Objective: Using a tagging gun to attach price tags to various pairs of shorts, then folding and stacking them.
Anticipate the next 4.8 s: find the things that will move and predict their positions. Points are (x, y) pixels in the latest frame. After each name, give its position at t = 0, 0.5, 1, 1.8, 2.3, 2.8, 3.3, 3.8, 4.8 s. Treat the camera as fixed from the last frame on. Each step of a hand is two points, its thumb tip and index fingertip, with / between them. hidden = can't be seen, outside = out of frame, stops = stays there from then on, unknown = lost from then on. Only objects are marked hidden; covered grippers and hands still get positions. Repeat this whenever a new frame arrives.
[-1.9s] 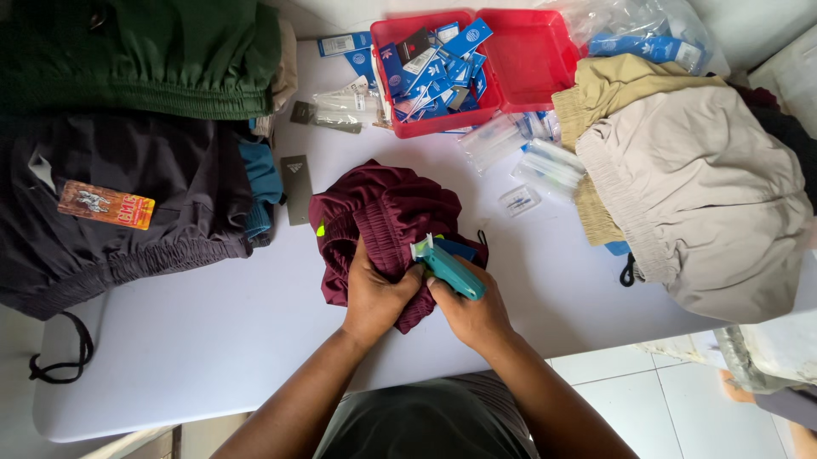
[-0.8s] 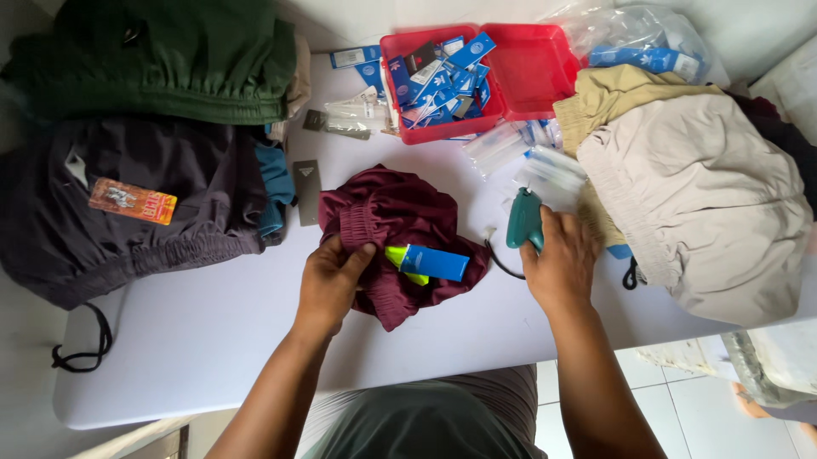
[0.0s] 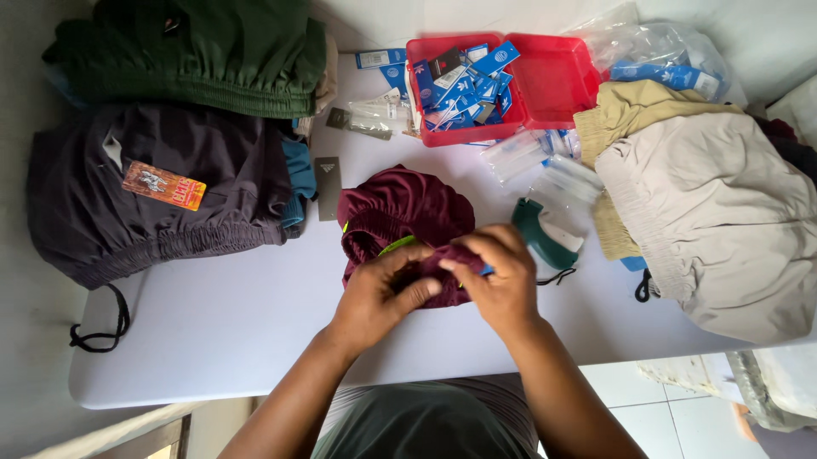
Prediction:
maroon shorts: (405, 227) (431, 241) (429, 249) (402, 193) (415, 240) (430, 247) (424, 265) (422, 275) (424, 252)
blue hang tag with white back: (485, 270) (502, 284) (487, 212) (461, 95) (455, 153) hidden hidden hidden hidden
left hand: (444, 290)/(439, 258) (346, 228)/(345, 223) (366, 283)/(370, 220) (276, 201)/(309, 177) (292, 235)/(309, 212) (328, 243)/(332, 230) (417, 313)/(418, 306) (430, 298)/(430, 285) (335, 215)/(314, 209)
right hand: (443, 269)/(456, 249) (541, 207)/(534, 205) (516, 198)/(493, 208) (534, 193)/(493, 157) (533, 216)/(526, 197) (545, 229)/(531, 196) (456, 230)/(451, 179) (433, 287)/(429, 233) (534, 213)/(543, 174)

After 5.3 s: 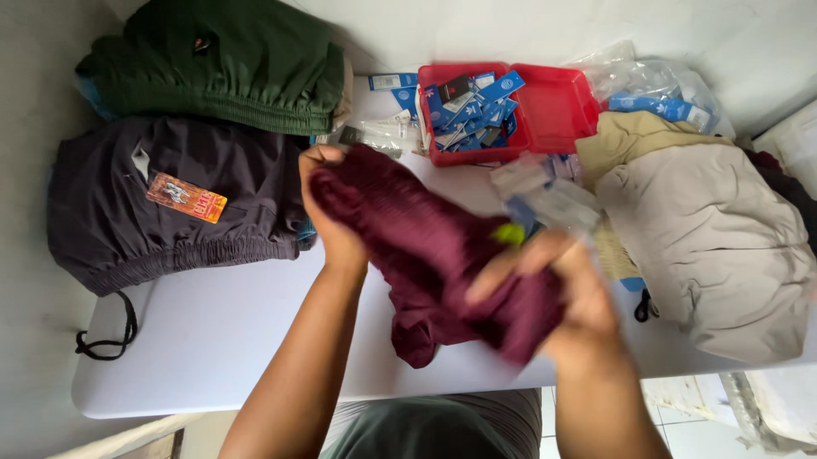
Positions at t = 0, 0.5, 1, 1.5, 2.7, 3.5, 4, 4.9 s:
maroon shorts: (434, 255) (393, 244) (407, 251) (447, 263) (432, 166) (411, 271) (418, 286) (410, 276)
blue hang tag with white back: hidden (441, 280) (485, 222) (432, 338) hidden hidden hidden hidden
left hand: (375, 199)/(349, 171) (411, 218)/(399, 203) (351, 273)/(349, 221) (394, 299)/(373, 257) (319, 235)/(276, 162) (312, 306)/(306, 294) (334, 300)/(321, 292) (462, 371)/(457, 289)
right hand: (524, 326)/(528, 275) (438, 321)/(385, 340) (503, 212)/(500, 196) (496, 270)/(495, 211) (586, 184)/(615, 128) (505, 314)/(507, 277) (531, 304)/(546, 278) (490, 304)/(499, 285)

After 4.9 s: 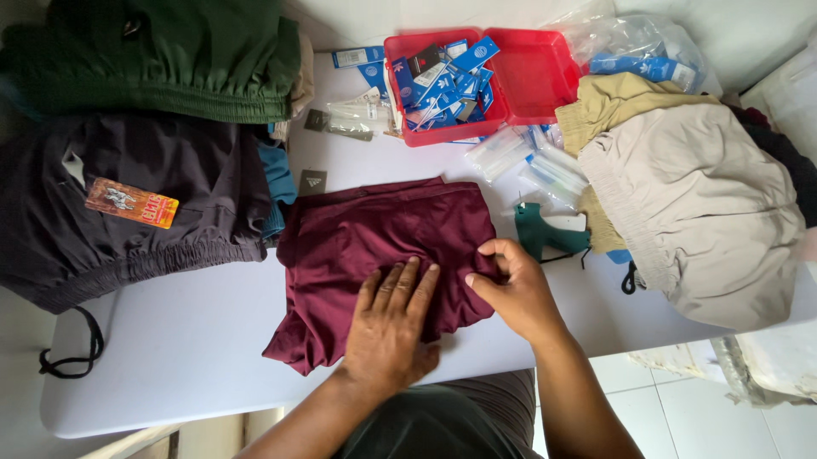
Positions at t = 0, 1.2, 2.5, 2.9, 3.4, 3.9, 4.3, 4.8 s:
maroon shorts: (386, 261) (402, 206) (404, 261) (401, 255) (400, 243) (397, 249) (398, 247) (401, 255)
blue hang tag with white back: hidden (400, 156) (370, 265) (355, 248) (359, 228) (342, 230) (371, 291) (369, 305)
left hand: (446, 355)/(435, 273) (310, 220)/(325, 204) (344, 260)/(343, 213) (314, 224)/(300, 212) (331, 304)/(309, 286) (377, 310)/(370, 302) (377, 314)/(378, 305) (325, 321)/(303, 323)
right hand: (471, 285)/(480, 265) (494, 196)/(486, 177) (473, 234)/(472, 217) (473, 188)/(477, 164) (432, 255)/(436, 247) (364, 251)/(372, 251) (388, 277)/(385, 280) (489, 260)/(509, 252)

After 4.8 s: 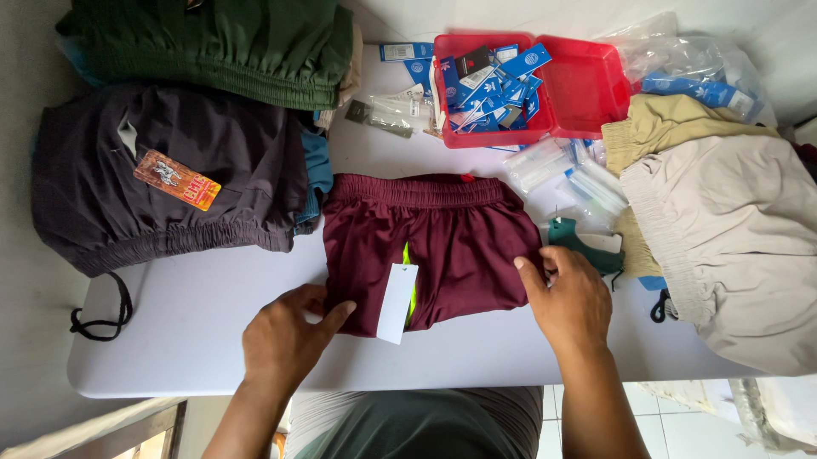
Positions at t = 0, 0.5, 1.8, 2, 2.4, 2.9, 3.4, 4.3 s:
maroon shorts: (430, 255) (425, 259) (429, 256) (422, 262) (415, 270) (342, 318) (348, 316) (195, 328)
blue hang tag with white back: (397, 302) (397, 302) (397, 302) (365, 286) (355, 300) (251, 371) (270, 384) hidden
left hand: (348, 313)/(326, 311) (323, 272)/(317, 267) (342, 318)/(326, 332) (317, 303)/(330, 307) (338, 308)/(322, 286) (213, 380)/(211, 351) (309, 312)/(300, 300) (98, 347)/(19, 329)
right hand: (520, 270)/(539, 263) (519, 228)/(527, 227) (509, 315)/(498, 299) (506, 332)/(495, 318) (448, 304)/(464, 243) (348, 354)/(350, 282) (396, 309)/(426, 274) (222, 340)/(199, 323)

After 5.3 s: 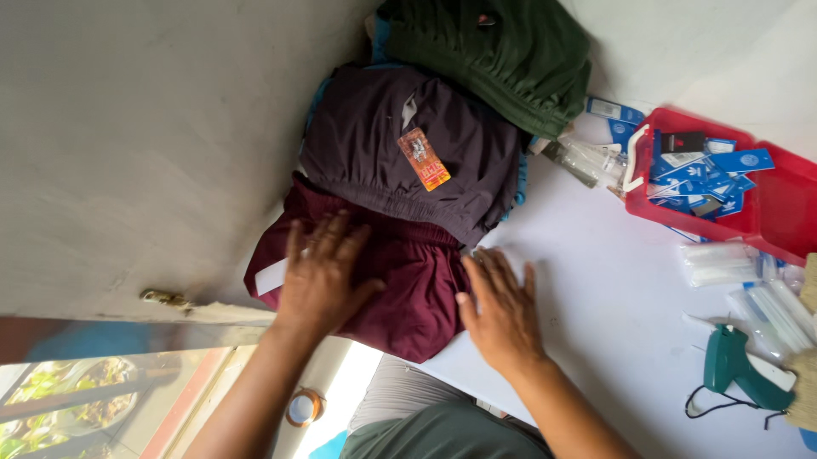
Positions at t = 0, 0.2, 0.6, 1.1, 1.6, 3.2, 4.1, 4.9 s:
maroon shorts: (364, 274) (361, 278) (396, 279) (468, 288) stops
light beige shorts: outside outside outside outside outside outside (716, 360) (772, 378)
blue hang tag with white back: (271, 277) (287, 274) stops
dark gray hang tag: hidden (522, 259) (565, 289) (579, 272) (576, 292) hidden hidden hidden
left hand: (380, 291)/(366, 237) (406, 317)/(390, 248) (390, 272)/(369, 224) (410, 275)/(396, 257) (660, 414)/(668, 416) (614, 279)/(596, 256) (582, 277)/(583, 246) (704, 263)/(712, 290)
right hand: (459, 305)/(464, 267) (507, 307)/(518, 274) (429, 309)/(428, 279) (526, 314)/(528, 297) outside/(796, 418) outside outside/(800, 345) outside

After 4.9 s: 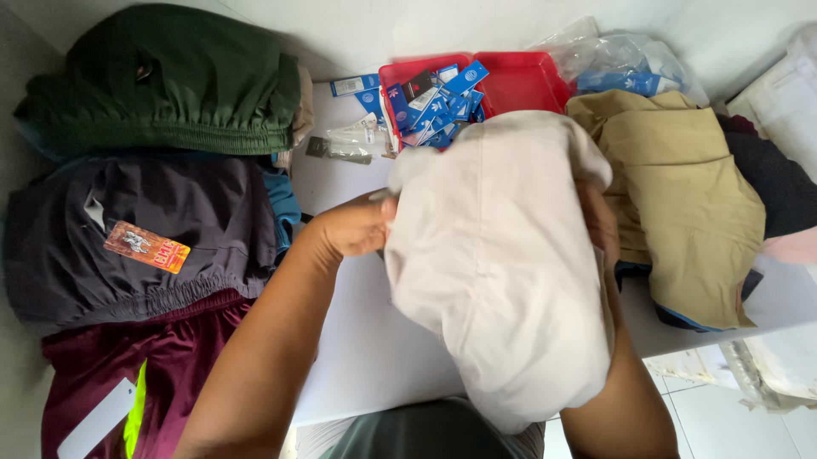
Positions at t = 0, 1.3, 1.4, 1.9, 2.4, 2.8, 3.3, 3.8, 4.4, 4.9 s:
teal tagging gun: (545, 240) (545, 240) (545, 240) (545, 240) (530, 259) (554, 234) (561, 255) stops
light beige shorts: (504, 261) (405, 275) (406, 260) (395, 269) (399, 266) (396, 266) (393, 268) (377, 271) (343, 202) (378, 258)
left hand: (404, 203)/(442, 212) (316, 307)/(293, 268) (304, 310)/(280, 278) (314, 317)/(327, 280) (407, 348)/(420, 304) (400, 342)/(416, 308) (413, 353)/(415, 302) (451, 341)/(428, 265) (331, 224)/(362, 195) (346, 307)/(338, 286)
right hand: (549, 194)/(559, 170) (483, 267)/(477, 244) (489, 252)/(489, 221) (477, 269)/(491, 222) (514, 298)/(522, 269) (535, 278)/(536, 255) (475, 291)/(501, 246) (453, 274)/(459, 236) (443, 312)/(402, 335) (456, 256)/(463, 235)

